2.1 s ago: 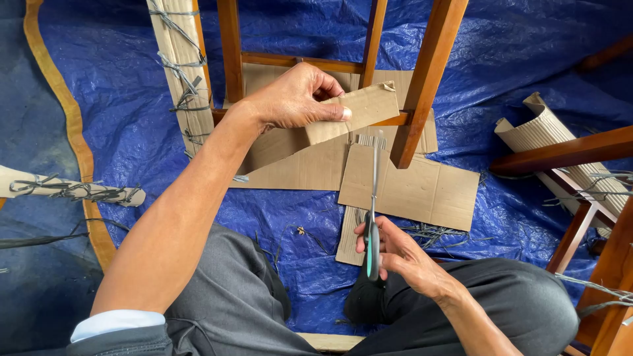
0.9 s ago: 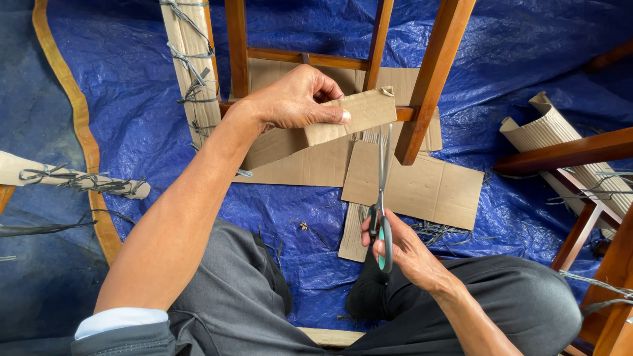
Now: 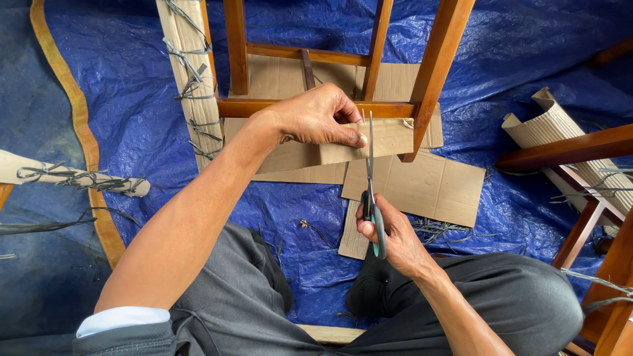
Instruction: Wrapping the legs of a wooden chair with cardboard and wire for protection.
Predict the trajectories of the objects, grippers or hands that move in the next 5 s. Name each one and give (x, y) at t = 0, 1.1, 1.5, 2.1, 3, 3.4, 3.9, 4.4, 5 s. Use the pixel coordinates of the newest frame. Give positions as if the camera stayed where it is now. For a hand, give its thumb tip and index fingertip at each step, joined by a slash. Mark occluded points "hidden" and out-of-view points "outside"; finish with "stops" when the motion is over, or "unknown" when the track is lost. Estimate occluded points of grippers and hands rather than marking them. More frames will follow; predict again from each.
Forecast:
scissors with black and teal handles: (371, 190) (370, 191) (370, 195) (373, 196) (375, 195) (374, 194) (326, 209) (315, 222) (315, 222)
long cardboard strip: (316, 151) (315, 155) (316, 162) (321, 171) (322, 175) (315, 176) (297, 148) (306, 165) (334, 125)
left hand: (363, 147)/(359, 138) (361, 151)/(358, 141) (361, 159)/(357, 152) (366, 170)/(364, 163) (369, 177)/(364, 167) (368, 176)/(364, 169) (352, 139)/(346, 127) (359, 151)/(353, 139) (278, 145)/(276, 120)
right hand: (355, 224)/(360, 220) (359, 218)/(358, 224) (357, 220)/(360, 228) (362, 220)/(357, 226) (363, 217)/(359, 224) (362, 216)/(360, 230) (327, 229)/(343, 230) (326, 206)/(337, 188) (410, 126)/(406, 132)

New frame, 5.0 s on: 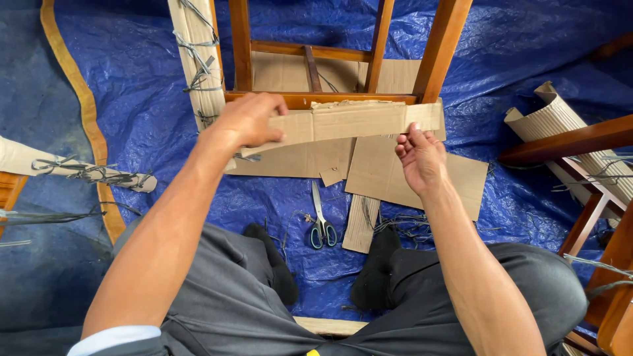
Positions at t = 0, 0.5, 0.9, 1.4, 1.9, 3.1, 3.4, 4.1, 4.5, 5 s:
scissors with black and teal handles: (319, 218) (319, 218) (319, 218) (319, 218) (319, 218) (316, 215) (311, 217) (373, 161) (360, 175) (350, 167)
long cardboard strip: (338, 122) (327, 108) (332, 104) (330, 104) (326, 103) (269, 140) (266, 132) (290, 82) (234, 98) (239, 106)
left hand: (283, 141)/(281, 117) (243, 112)/(254, 90) (265, 149)/(294, 112) (269, 148)/(293, 111) (279, 148)/(292, 112) (351, 115)/(342, 115) (341, 94)/(339, 89) (339, 44)/(331, 42) (323, 74)/(316, 67) (333, 92)/(325, 86)
right hand: (414, 123)/(411, 129) (404, 115)/(398, 120) (410, 113)/(403, 118) (406, 113)/(399, 118) (404, 112)/(397, 117) (314, 235)/(329, 227) (315, 234)/(325, 235) (366, 195)/(362, 190) (335, 210)/(337, 197) (337, 201)/(340, 197)

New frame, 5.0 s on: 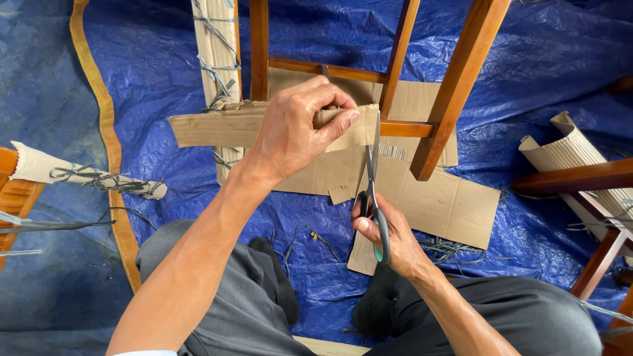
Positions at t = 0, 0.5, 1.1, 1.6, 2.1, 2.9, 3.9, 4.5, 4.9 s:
scissors with black and teal handles: (372, 190) (373, 186) (373, 186) (373, 184) (371, 187) (373, 193) (369, 195) (359, 210) (329, 233)
long cardboard strip: (265, 127) (274, 139) (273, 145) (272, 150) (273, 153) (274, 158) (275, 159) (265, 151) (244, 144)
left hand: (357, 116)/(349, 110) (366, 127)/(361, 122) (367, 134)/(361, 130) (369, 143)/(362, 140) (369, 150)/(361, 145) (373, 160)/(365, 154) (371, 166)/(363, 161) (353, 137)/(352, 130) (332, 117)/(324, 114)
right hand: (354, 221)/(355, 216) (356, 212)/(359, 217) (359, 211)/(360, 218) (357, 210)/(358, 217) (355, 211)/(353, 218) (356, 212)/(355, 220) (354, 213)/(353, 224) (342, 216)/(350, 219) (328, 250)/(348, 233)

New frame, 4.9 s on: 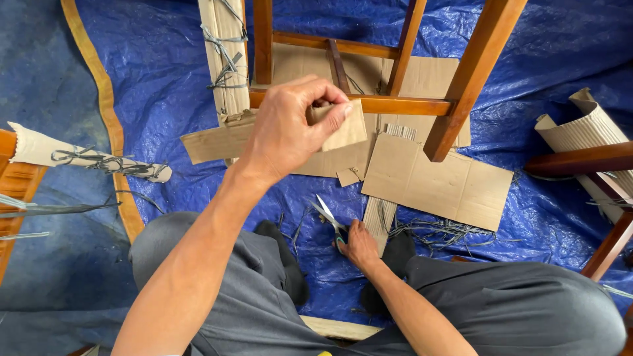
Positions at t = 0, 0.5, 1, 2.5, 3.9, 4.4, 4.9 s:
scissors with black and teal handles: (334, 223) (327, 240) stops
long cardboard strip: (255, 136) (259, 133) (264, 136) (348, 216) (350, 209) (355, 169) (320, 145)
small square cardboard offcut: (347, 177) (347, 177) hidden (347, 160) outside hidden hidden
left hand: (348, 108)/(339, 104) (352, 116)/(345, 114) (358, 125)/(350, 121) (341, 178)/(337, 173) (178, 235)/(161, 203) (309, 177)/(306, 172) (338, 212)/(328, 202)
right hand: (335, 241)/(354, 225) (344, 188)/(357, 167) (354, 174)/(355, 163) (367, 182)/(363, 171) (393, 152)/(382, 149) (449, 139)/(447, 132) (414, 176)/(415, 170)

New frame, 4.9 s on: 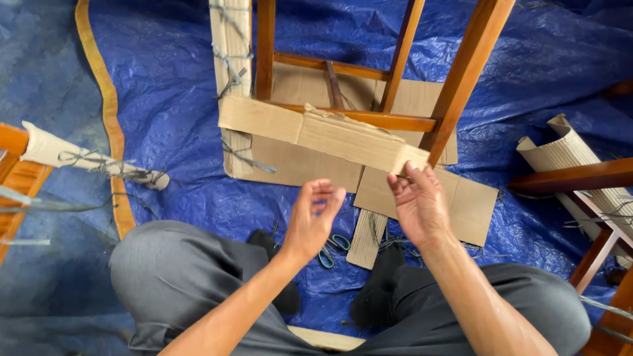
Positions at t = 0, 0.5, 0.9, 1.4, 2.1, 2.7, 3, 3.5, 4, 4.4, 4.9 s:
scissors with black and teal handles: (328, 245) (327, 231) (326, 227) (324, 225) (327, 239) (341, 214) (342, 222) (341, 218) (340, 214) stops
long cardboard strip: (324, 134) (277, 124) (298, 117) (297, 106) (275, 112) (299, 89) (312, 110) (315, 110) (320, 111) (325, 109) (328, 113)
left hand: (341, 193)/(331, 185) (312, 167)/(312, 162) (311, 153)/(312, 145) (303, 145)/(307, 134) (279, 131)/(278, 109) (300, 106)/(299, 90) (312, 121)/(306, 109) (315, 126)/(306, 119) (319, 133)/(311, 125) (322, 138)/(313, 134) (325, 140)/(318, 134)
right hand: (411, 164)/(411, 158) (320, 252)/(333, 233) (326, 257)/(335, 242) (332, 248)/(344, 230) (329, 256)/(327, 259) (335, 259)/(323, 238) (331, 256)/(322, 232) (325, 246)/(324, 235) (320, 242)/(318, 226) (323, 240)/(321, 220) (323, 236)/(321, 216)

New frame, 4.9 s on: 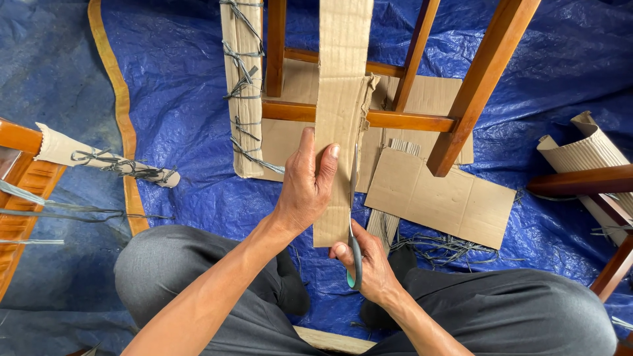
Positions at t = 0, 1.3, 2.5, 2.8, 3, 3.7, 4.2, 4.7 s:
scissors with black and teal handles: (352, 218) (359, 212) (359, 205) (363, 204) (362, 204) (369, 200) (370, 200) (364, 199)
long cardboard strip: (339, 119) (356, 126) (349, 128) (352, 133) (353, 133) (360, 140) (363, 143) (354, 139)
left hand: (336, 147)/(329, 140) (347, 161)/(337, 154) (356, 143)/(350, 134) (360, 150)/(353, 141) (359, 150)/(353, 139) (365, 164)/(348, 144) (366, 169)/(345, 148) (365, 139)/(365, 126)
right hand: (333, 245)/(330, 223) (336, 234)/(336, 210) (337, 228)/(335, 211) (345, 227)/(336, 212) (344, 227)/(337, 212) (351, 223)/(340, 206) (353, 222)/(343, 205) (342, 221)/(341, 213)

